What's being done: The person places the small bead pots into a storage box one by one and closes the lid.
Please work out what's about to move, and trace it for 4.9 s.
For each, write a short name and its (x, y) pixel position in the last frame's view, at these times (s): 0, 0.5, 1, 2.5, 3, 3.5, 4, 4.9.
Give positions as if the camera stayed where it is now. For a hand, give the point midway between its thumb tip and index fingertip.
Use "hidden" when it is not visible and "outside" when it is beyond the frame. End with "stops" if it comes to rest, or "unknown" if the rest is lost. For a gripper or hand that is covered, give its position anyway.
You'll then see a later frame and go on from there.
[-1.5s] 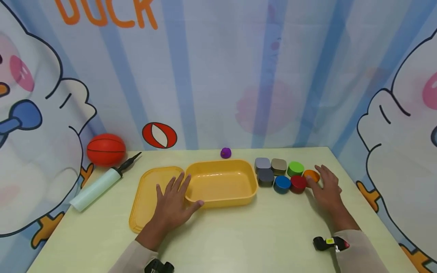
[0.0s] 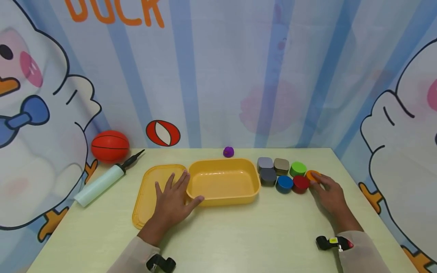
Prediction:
orange round bead pot: (313, 177) (314, 177) (318, 174) (273, 159) (249, 158) (232, 161) (219, 165) (202, 174)
right hand: (304, 174) (306, 174) (310, 171) (270, 158) (247, 157) (230, 160) (218, 163) (202, 171)

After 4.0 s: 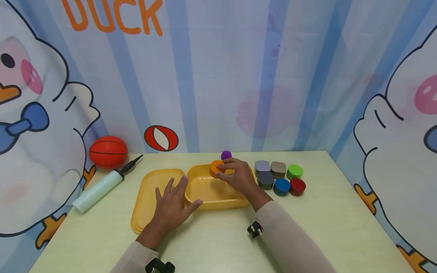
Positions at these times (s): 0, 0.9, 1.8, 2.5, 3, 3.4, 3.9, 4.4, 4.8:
orange round bead pot: (217, 168) (200, 178) stops
right hand: (216, 167) (200, 175) (201, 178) (206, 174) (215, 170) (229, 164) (254, 162) (269, 166) (279, 170)

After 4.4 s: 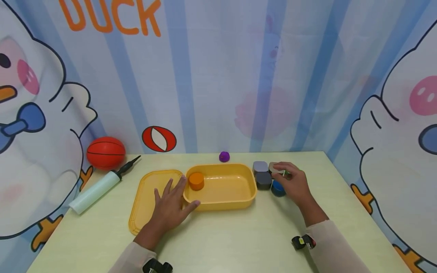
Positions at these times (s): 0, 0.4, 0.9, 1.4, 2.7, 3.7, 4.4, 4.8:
red round bead pot: (295, 187) (295, 187) (295, 187) (295, 187) (294, 187) (299, 180) (281, 172) (267, 173)
right hand: (267, 167) (277, 170) (287, 174) (289, 179) (288, 183) (293, 175) (279, 171) (266, 172)

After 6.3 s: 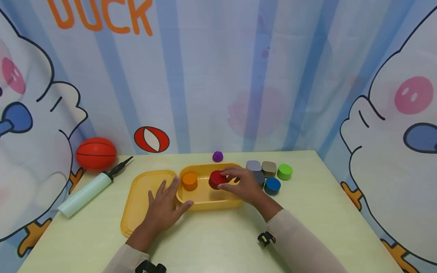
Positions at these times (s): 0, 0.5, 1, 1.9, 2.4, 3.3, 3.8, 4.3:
red round bead pot: (218, 180) (205, 185) (199, 191) (194, 193) (193, 193) (189, 194) stops
right hand: (218, 176) (207, 181) (201, 185) (196, 189) (196, 190) (199, 187) (206, 181) (216, 174)

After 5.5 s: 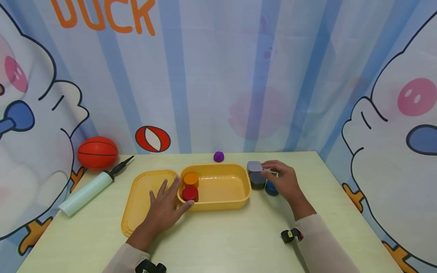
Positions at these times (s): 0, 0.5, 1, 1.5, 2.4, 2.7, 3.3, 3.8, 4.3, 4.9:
blue round bead pot: (272, 188) (272, 188) (272, 188) (273, 187) (273, 187) (274, 186) (274, 178) (269, 171) (255, 167) (240, 168)
right hand: (258, 167) (270, 171) (272, 178) (271, 180) (271, 182) (273, 180) (274, 175) (270, 167) (256, 165) (241, 167)

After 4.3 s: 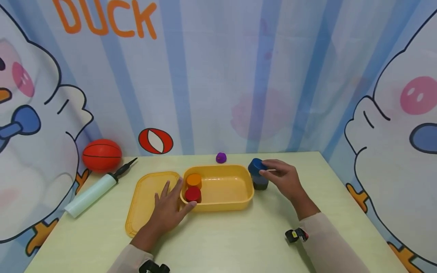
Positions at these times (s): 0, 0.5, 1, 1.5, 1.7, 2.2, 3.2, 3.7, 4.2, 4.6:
blue round bead pot: (257, 168) (242, 169) (230, 172) (222, 172) (217, 174) (212, 176) (210, 180) stops
right hand: (258, 166) (244, 168) (232, 169) (223, 169) (219, 170) (213, 172) (211, 177) (210, 177) (210, 177) (212, 173)

